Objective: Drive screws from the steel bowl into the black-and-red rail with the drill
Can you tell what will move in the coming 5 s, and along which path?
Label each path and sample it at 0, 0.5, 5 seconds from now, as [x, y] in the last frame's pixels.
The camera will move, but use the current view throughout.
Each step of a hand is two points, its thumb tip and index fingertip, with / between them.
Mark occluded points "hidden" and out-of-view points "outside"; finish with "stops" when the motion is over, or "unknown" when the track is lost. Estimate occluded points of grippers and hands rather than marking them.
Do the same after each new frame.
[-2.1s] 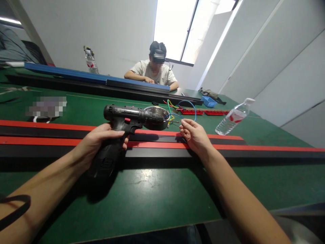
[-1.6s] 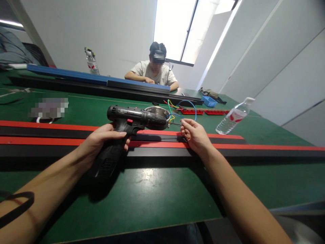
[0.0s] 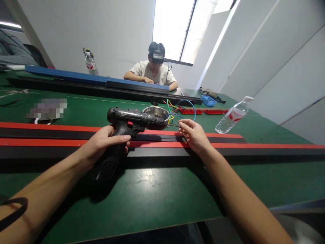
black cordless drill: [124, 132] [121, 128] [129, 125]
small dark screw: [179, 126] [186, 124] [183, 137]
left hand: [134, 137]/[129, 135] [131, 136]/[126, 138] [141, 139]/[135, 136]
right hand: [178, 123]/[179, 123] [187, 127]/[186, 128] [183, 135]/[182, 140]

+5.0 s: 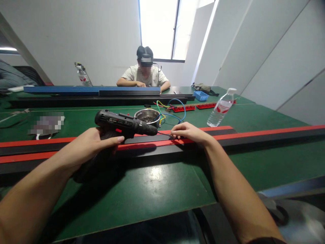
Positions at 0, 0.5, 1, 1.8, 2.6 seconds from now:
black cordless drill: [115, 131] [106, 134] [105, 136] stops
small dark screw: [171, 136] [165, 132] stops
left hand: [126, 143]/[123, 140] [118, 140]/[111, 149] [117, 141]/[111, 150] [115, 142]/[109, 154] [115, 142]/[109, 154]
right hand: [170, 134]/[171, 139] [163, 129]/[167, 136] [161, 132]/[165, 137] stops

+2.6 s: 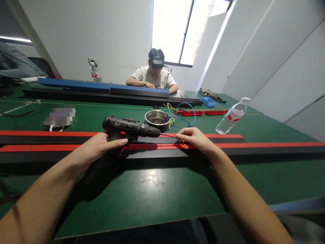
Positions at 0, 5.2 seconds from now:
small dark screw: [176, 138] [148, 146]
right hand: [175, 136]/[176, 140] [149, 147]/[149, 149]

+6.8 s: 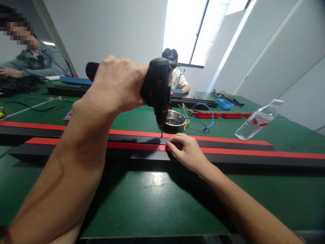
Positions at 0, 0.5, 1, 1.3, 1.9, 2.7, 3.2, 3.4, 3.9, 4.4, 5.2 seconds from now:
left hand: [152, 93]/[146, 81] [154, 94]/[148, 81] [154, 94]/[149, 81] [154, 94]/[148, 81] [155, 95]/[147, 80] [159, 92]/[143, 85] [159, 94]/[146, 84] [161, 92]/[148, 83] [162, 92]/[149, 83] [158, 91]/[149, 84] [159, 92]/[149, 83]
right hand: [169, 144]/[167, 147] [169, 143]/[167, 147] [168, 144]/[167, 146] [169, 144]/[167, 147] [168, 143]/[167, 147] [161, 140]/[160, 145] stops

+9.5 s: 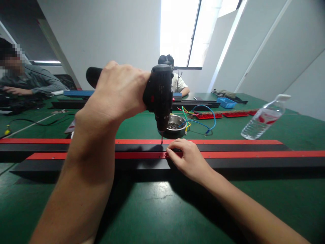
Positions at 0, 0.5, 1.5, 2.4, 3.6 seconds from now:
left hand: [160, 97]/[147, 91] [160, 96]/[149, 90] [160, 95]/[145, 91] [161, 95]/[146, 92] [154, 91]/[148, 89]
right hand: [168, 150]/[168, 155] [168, 150]/[168, 156] [168, 150]/[167, 156] [168, 150]/[167, 156] [176, 122]/[176, 126]

